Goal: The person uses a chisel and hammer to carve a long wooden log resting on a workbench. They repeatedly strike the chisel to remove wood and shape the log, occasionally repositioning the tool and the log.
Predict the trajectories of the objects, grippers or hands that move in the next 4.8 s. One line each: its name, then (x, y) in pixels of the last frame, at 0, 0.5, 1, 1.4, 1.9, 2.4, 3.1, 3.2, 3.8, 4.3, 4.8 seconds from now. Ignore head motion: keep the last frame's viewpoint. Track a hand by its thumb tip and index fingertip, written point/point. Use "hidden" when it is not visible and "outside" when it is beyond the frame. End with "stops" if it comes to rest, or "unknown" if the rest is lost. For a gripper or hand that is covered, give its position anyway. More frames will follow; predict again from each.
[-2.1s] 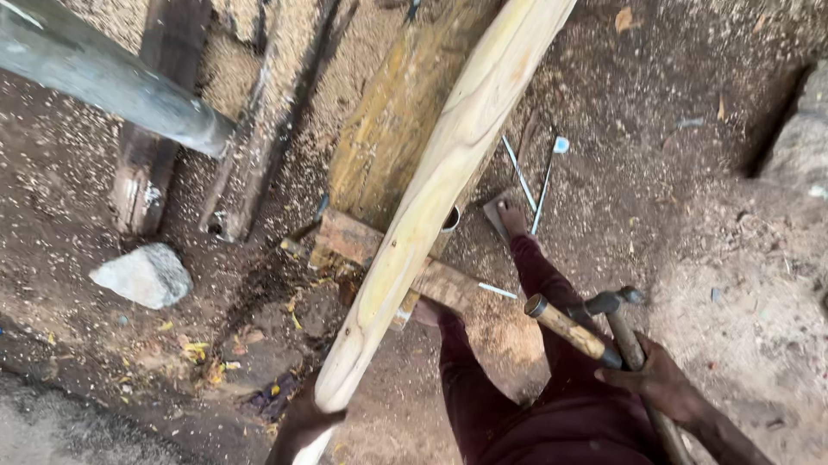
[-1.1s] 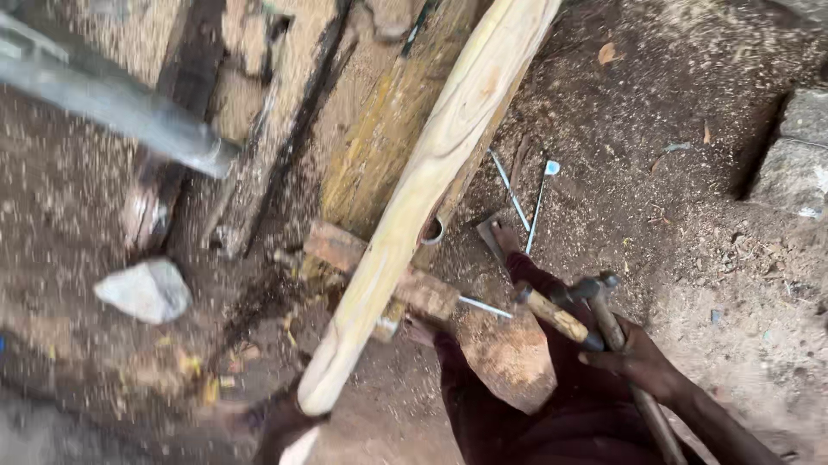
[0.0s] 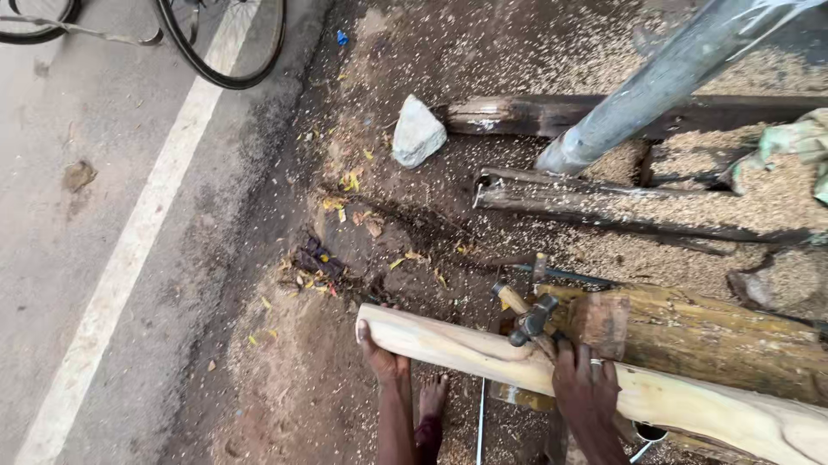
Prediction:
long pale wooden log: (640, 394) (698, 397) (699, 402) (668, 392) (725, 395) stops
ball-peen hammer: (550, 346) (541, 311) (531, 308) (547, 325) outside outside outside outside outside outside outside
wooden-handled chisel: (520, 307) (533, 295) (577, 361) (623, 430) outside outside outside outside outside outside outside
left hand: (364, 324)/(374, 306) (358, 298)/(370, 290) (354, 308)/(368, 293) (356, 319)/(372, 299) (405, 361)/(415, 354) outside outside outside outside outside outside
right hand: (572, 355)/(575, 338) (559, 328)/(542, 299) (552, 307)/(533, 281) (575, 336)/(542, 313) outside outside outside outside outside outside outside

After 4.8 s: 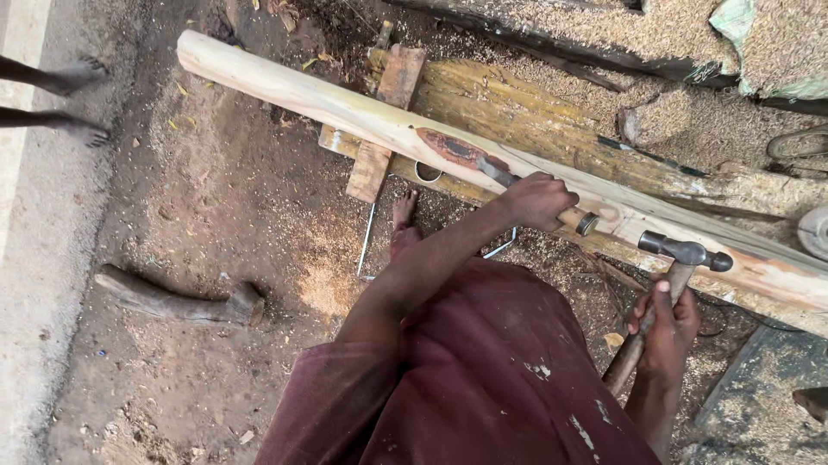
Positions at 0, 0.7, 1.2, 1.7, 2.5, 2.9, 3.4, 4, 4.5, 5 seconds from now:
ball-peen hammer: (666, 300) (717, 340) (671, 293) (666, 286) (598, 248) (576, 245) (600, 322) (573, 329) (580, 256) (594, 249)
wooden-handled chisel: (537, 196) (552, 192) (544, 185) (540, 181) (530, 175) (536, 164) (546, 146) (528, 195) (513, 185) (514, 170)
left hand: (554, 216)/(561, 201) (559, 216)/(565, 208) (551, 202)/(566, 191) (553, 200)/(563, 188) (547, 187)/(553, 182) (555, 177)/(556, 168) (563, 179)/(566, 168) (543, 214)/(551, 206) (533, 209)/(541, 201) (533, 188)/(538, 181)
right hand: (663, 267)/(654, 263) (725, 331)/(709, 314) (659, 282)/(669, 271) (647, 272)/(645, 260) (619, 252)/(617, 245) (588, 250)/(590, 237) (597, 309)/(591, 294) (588, 327)/(579, 312) (597, 273)/(594, 263) (601, 242)/(594, 233)

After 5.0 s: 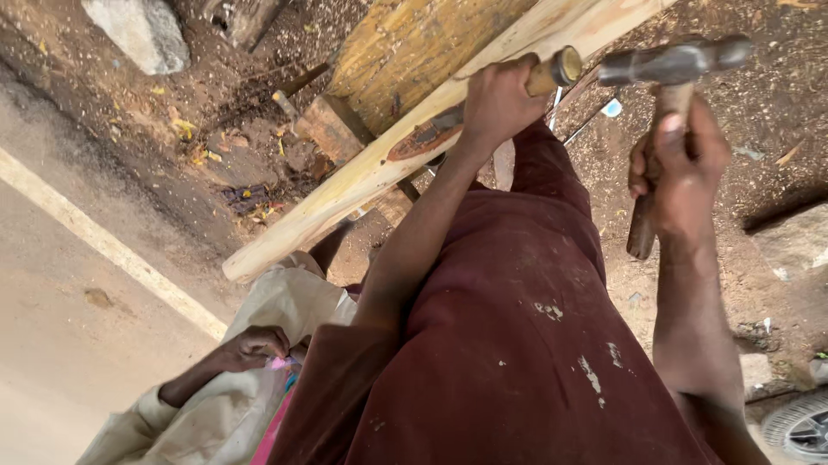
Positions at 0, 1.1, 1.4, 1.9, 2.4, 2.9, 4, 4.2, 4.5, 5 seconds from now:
ball-peen hammer: (666, 123) (771, 158) (666, 109) (647, 116) (686, 123) (732, 188) (638, 129) (684, 130) (664, 155) (618, 150)
wooden-handled chisel: (505, 96) (524, 101) (514, 95) (498, 101) (504, 88) (527, 104) (478, 120) (518, 120) (504, 105) (438, 146)
left hand: (540, 89)/(537, 76) (553, 97)/(556, 79) (544, 84)/(543, 70) (529, 93)/(532, 72) (543, 96)/(537, 78) (553, 105)/(560, 84) (513, 113)/(520, 98) (546, 117)/(553, 99) (536, 108)/(537, 94) (478, 132)/(481, 104)
right hand: (669, 111)/(650, 103) (796, 138)/(752, 149) (693, 122)/(676, 128) (676, 91)/(652, 90) (686, 128)/(663, 115) (746, 170)/(723, 150) (646, 125)/(627, 118) (694, 123)/(669, 103) (677, 138)/(649, 124) (629, 131)/(610, 122)

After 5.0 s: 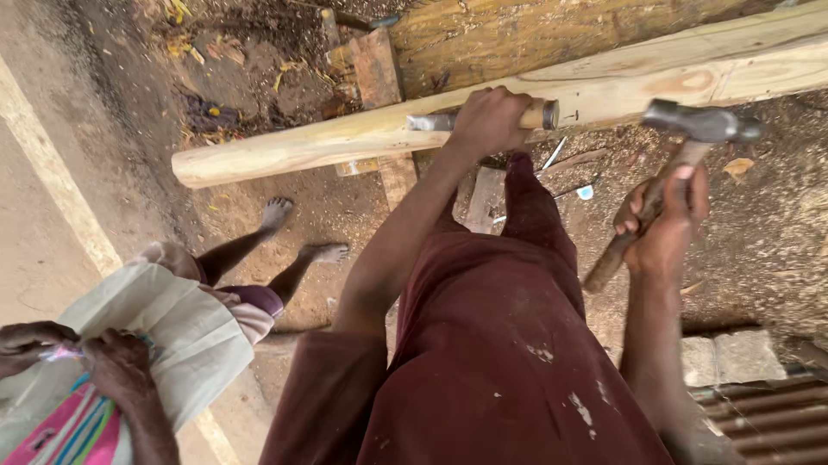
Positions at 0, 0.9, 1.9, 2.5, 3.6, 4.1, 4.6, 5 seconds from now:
ball-peen hammer: (673, 174) (680, 206) (777, 185) (708, 144) (792, 182) (795, 133) (732, 110) (746, 136)
wooden-handled chisel: (484, 119) (460, 167) (591, 101) (554, 104) (560, 107) (564, 85) (549, 87) (543, 93)
left hand: (529, 121)/(543, 96) (498, 173)/(498, 169) (621, 107)/(642, 93) (591, 107)/(609, 90) (598, 121)/(601, 107) (602, 88)/(604, 75) (590, 96)/(591, 82) (583, 98)/(585, 88)
right hand: (694, 159)/(675, 147) (695, 201)/(674, 185) (790, 182)/(765, 170) (729, 138)/(712, 143) outside/(797, 147) (804, 141)/(748, 127) (737, 93)/(711, 81) (751, 128)/(724, 113)

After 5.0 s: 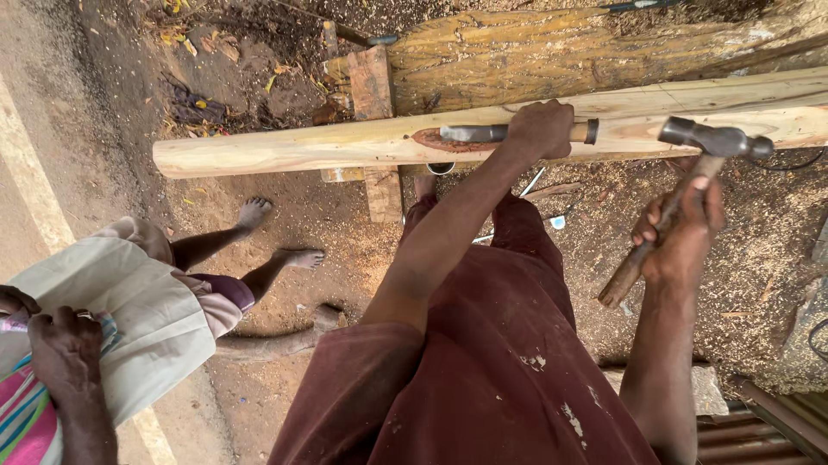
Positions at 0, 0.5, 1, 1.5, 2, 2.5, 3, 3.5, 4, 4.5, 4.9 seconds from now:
ball-peen hammer: (688, 191) (698, 251) (615, 214) (637, 235) (625, 193) (628, 191) (601, 262) (608, 267) (604, 275) (611, 276) (627, 296)
wooden-handled chisel: (520, 132) (531, 143) (519, 148) (520, 147) (517, 138) (483, 141) (393, 180) (397, 211) (402, 191) (411, 197) (470, 181)
left hand: (555, 141)/(558, 132) (560, 157)/(565, 145) (536, 156)/(545, 141) (549, 167)/(557, 159) (555, 153)/(557, 139) (508, 155)/(522, 143) (445, 169)/(440, 116) (433, 215)/(441, 204) (431, 167)/(454, 125) (469, 183)/(475, 143) (496, 174)/(522, 127)
right hand: (693, 185)/(672, 169) (711, 233)/(699, 214) (631, 202)/(617, 194) (653, 222)/(634, 206) (643, 193)/(634, 181) (643, 181)/(623, 167) (606, 250)/(608, 233) (622, 262)/(614, 258) (611, 257)/(604, 245) (611, 270)/(606, 261) (634, 283)/(640, 272)

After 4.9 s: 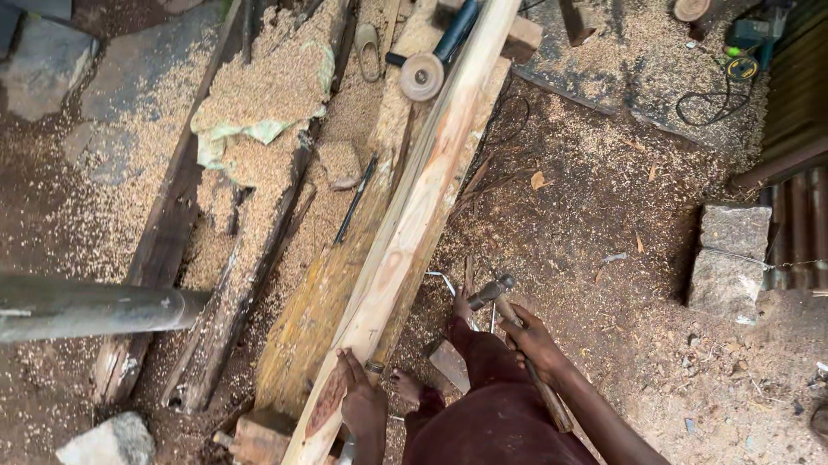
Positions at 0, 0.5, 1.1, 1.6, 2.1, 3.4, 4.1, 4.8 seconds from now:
long pale wooden log: (427, 181) (427, 181) (427, 181) (427, 181) (427, 181) (427, 181) outside outside
ball-peen hammer: (517, 329) (591, 268) (640, 224) (648, 99) (670, 24) outside outside outside
wooden-handled chisel: (362, 413) (395, 291) (380, 278) (496, 117) (511, 112) outside outside outside
left hand: (372, 385)/(344, 352) (397, 295)/(371, 263) (389, 265)/(382, 264) (516, 109)/(491, 84) (521, 97)/(505, 78) outside outside outside
right hand: (503, 323)/(505, 306) (580, 263)/(576, 261) (632, 207)/(625, 210) (644, 100)/(638, 104) (663, 14)/(657, 23) outside outside outside

